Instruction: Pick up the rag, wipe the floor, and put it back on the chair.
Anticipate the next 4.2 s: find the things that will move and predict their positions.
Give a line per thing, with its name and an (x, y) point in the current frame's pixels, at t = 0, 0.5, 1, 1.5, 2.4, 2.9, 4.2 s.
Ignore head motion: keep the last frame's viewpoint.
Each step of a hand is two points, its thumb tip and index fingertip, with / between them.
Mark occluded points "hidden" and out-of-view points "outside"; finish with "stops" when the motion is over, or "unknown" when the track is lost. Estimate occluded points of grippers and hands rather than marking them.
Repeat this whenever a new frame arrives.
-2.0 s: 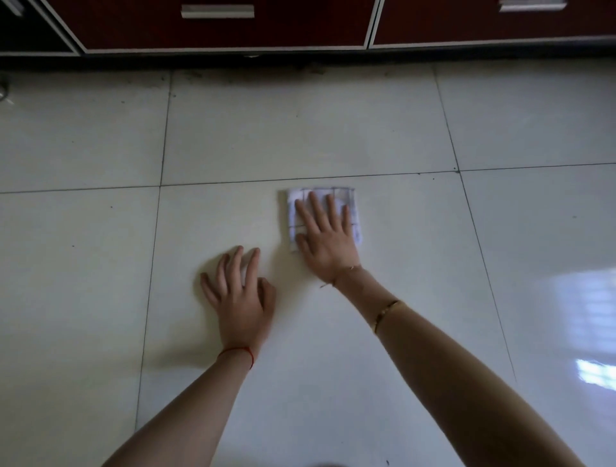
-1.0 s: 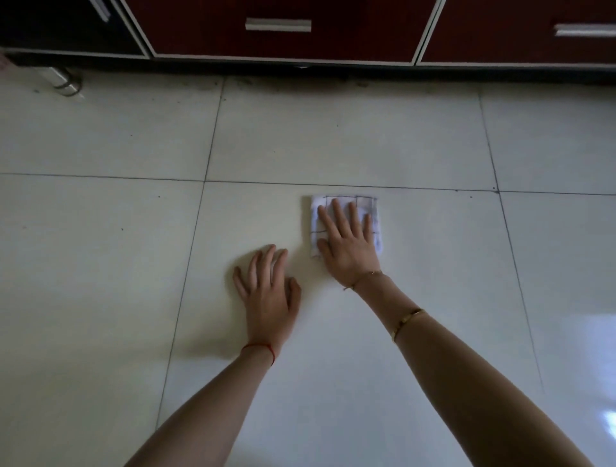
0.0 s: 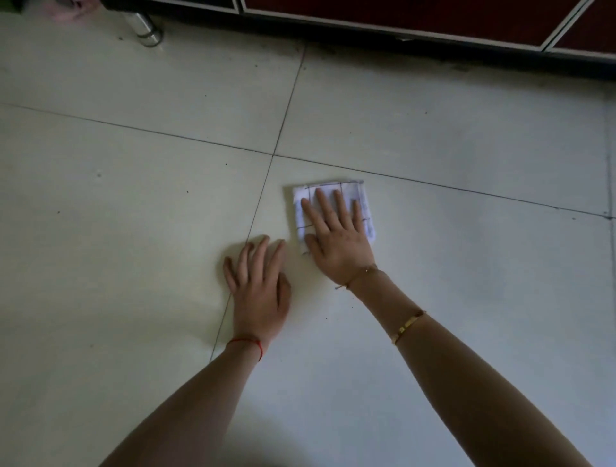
folded white checked rag: (333, 215) (383, 198) (282, 209) (327, 163) (326, 189) (371, 292) (470, 297)
left hand: (279, 277)/(279, 245) (266, 280)/(267, 251) (239, 285)/(239, 253) (241, 283)/(239, 251) (240, 284)/(238, 251) (242, 283)/(238, 253) (359, 305)/(368, 275)
right hand: (310, 234)/(308, 202) (355, 211)/(362, 178) (261, 229)/(256, 198) (301, 177)/(306, 146) (301, 206)/(305, 173) (346, 313)/(348, 275) (436, 305)/(450, 269)

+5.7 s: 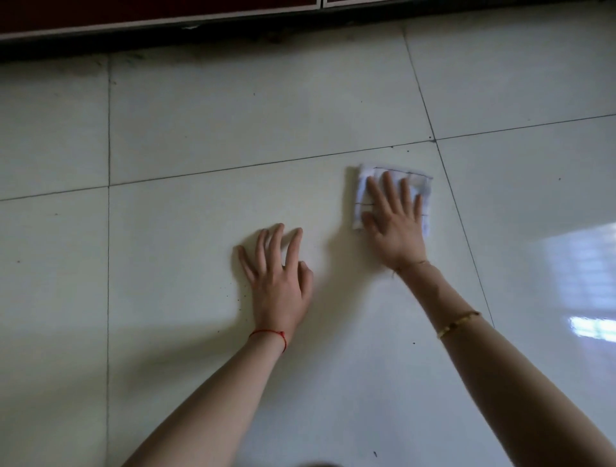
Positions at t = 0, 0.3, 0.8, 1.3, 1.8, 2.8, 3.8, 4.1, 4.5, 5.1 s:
folded white checked rag: (393, 200) (426, 153) (343, 187) (439, 247) (445, 323) (405, 145) (347, 176) (430, 204) (403, 278) (473, 278)
left hand: (297, 264)/(296, 234) (297, 263)/(296, 233) (297, 265)/(295, 234) (300, 266)/(296, 237) (316, 276)/(317, 245) (317, 262)/(316, 230) (315, 262)/(313, 230) (317, 262)/(314, 233) (317, 264)/(314, 235) (274, 301)/(272, 267)
right hand: (366, 215)/(371, 181) (399, 157)/(413, 128) (322, 205)/(318, 171) (409, 258)/(423, 223) (414, 336)/(427, 296) (377, 157)/(385, 124) (326, 195)/(324, 160) (407, 215)/(412, 182) (376, 294)/(379, 255) (440, 277)/(461, 246)

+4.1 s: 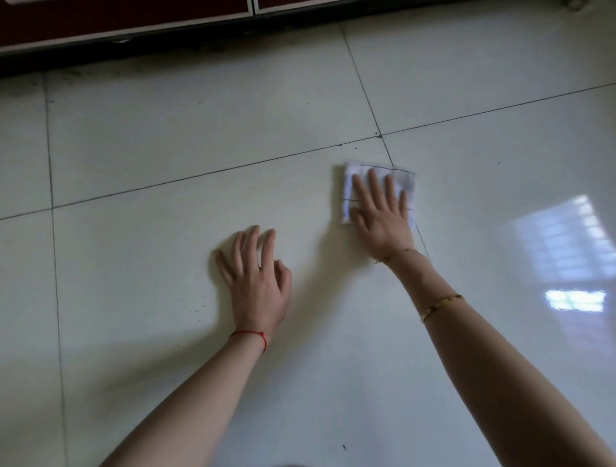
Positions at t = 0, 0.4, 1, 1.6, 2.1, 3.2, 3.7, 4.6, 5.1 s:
folded white checked rag: (378, 196) (357, 271) (424, 264) (207, 293) (238, 184) (214, 218) (142, 170) (103, 176) (66, 237)
left hand: (273, 264)/(268, 235) (275, 266)/(269, 237) (232, 308)/(229, 274) (152, 341)/(136, 306) (149, 338)/(136, 303) (117, 352)/(99, 323) (107, 356)/(88, 325) stops
right hand: (357, 209)/(360, 176) (332, 289)/(333, 250) (394, 266)/(411, 233) (193, 324)/(174, 291) (217, 202)/(213, 167) (192, 242)/(188, 206) (119, 192)/(109, 160) (82, 201)/(68, 168) (53, 271)/(34, 242)

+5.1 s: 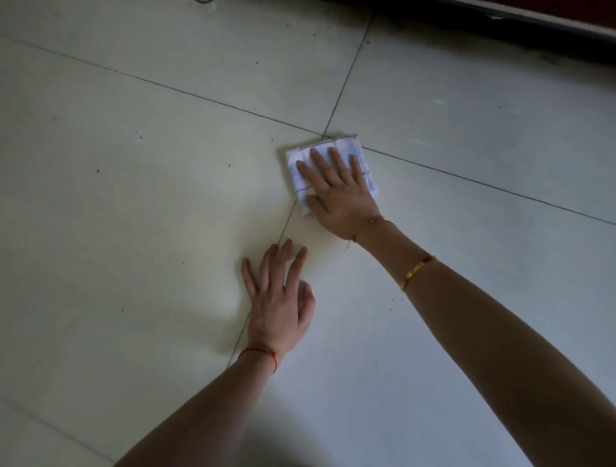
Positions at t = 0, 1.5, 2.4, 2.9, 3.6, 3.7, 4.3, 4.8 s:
folded white checked rag: (331, 173) (518, 437) (541, 319) outside outside outside (518, 278) outside
left hand: (303, 287)/(301, 251) (429, 344)/(441, 310) (444, 349)/(457, 315) (444, 349)/(460, 317) (445, 348)/(460, 315) (445, 346)/(460, 313) (441, 346)/(460, 313) (444, 351)/(459, 316)
right hand: (309, 196)/(304, 162) (473, 430)/(509, 397) (501, 324)/(522, 286) (569, 416)/(606, 386) outside outside (481, 290)/(496, 251) (580, 405)/(605, 367)

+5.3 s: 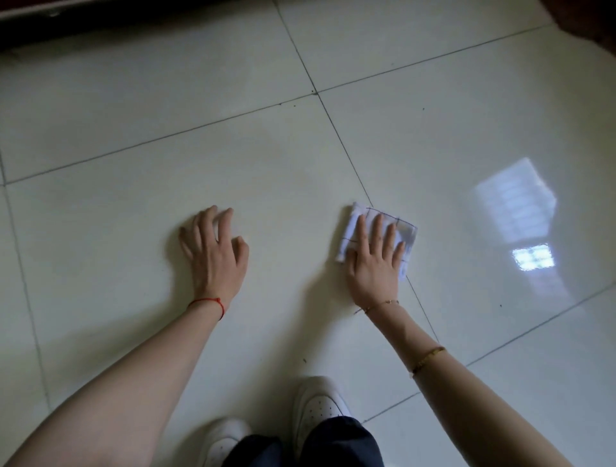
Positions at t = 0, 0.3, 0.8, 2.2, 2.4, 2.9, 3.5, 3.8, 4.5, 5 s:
folded white checked rag: (377, 240) (402, 192) (336, 99) (318, 201) (360, 182) (273, 179) (183, 235) (179, 184) (29, 199) (75, 154)
left hand: (235, 242)/(226, 215) (237, 228)/(227, 205) (237, 227)/(225, 201) (237, 227)/(225, 203) (237, 228)/(226, 204) (160, 260)/(143, 236) (108, 293)/(88, 270) (106, 293)/(87, 270) (106, 290)/(83, 267) (105, 290)/(83, 267)
right hand: (354, 251)/(366, 220) (378, 198)/(394, 168) (314, 110)/(322, 80) (304, 217)/(297, 185) (343, 196)/(342, 163) (257, 197)/(247, 162) (180, 261)/(156, 238) (168, 206)/(152, 179) (26, 226)/outside (60, 177)/(39, 149)

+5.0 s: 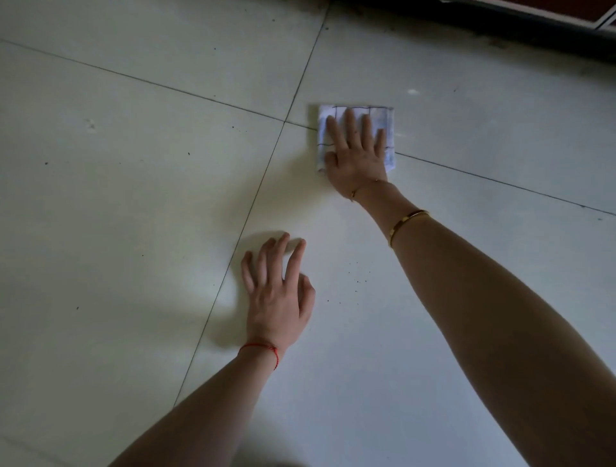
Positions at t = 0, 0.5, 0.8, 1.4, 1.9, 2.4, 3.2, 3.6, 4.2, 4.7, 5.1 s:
folded white checked rag: (356, 139) (363, 179) (452, 174) (411, 292) (341, 304) (338, 186) (324, 125) (262, 153) (359, 182) (334, 310) (413, 275)
left hand: (299, 276)/(297, 242) (300, 277)/(298, 245) (299, 278)/(297, 245) (298, 282)/(298, 248) (243, 299)/(241, 264) (222, 286)/(215, 254) (221, 285)/(214, 252) (220, 285)/(213, 251) (222, 286)/(214, 252) (224, 283)/(212, 256) (238, 293)/(236, 257)
right hand: (331, 152)/(333, 117) (339, 198)/(338, 166) (423, 182)/(436, 148) (385, 308)/(388, 268) (320, 332)/(313, 291) (314, 201)/(314, 165) (300, 138)/(300, 105) (243, 175)/(234, 141) (333, 200)/(336, 163) (315, 335)/(308, 295) (384, 290)/(390, 246)

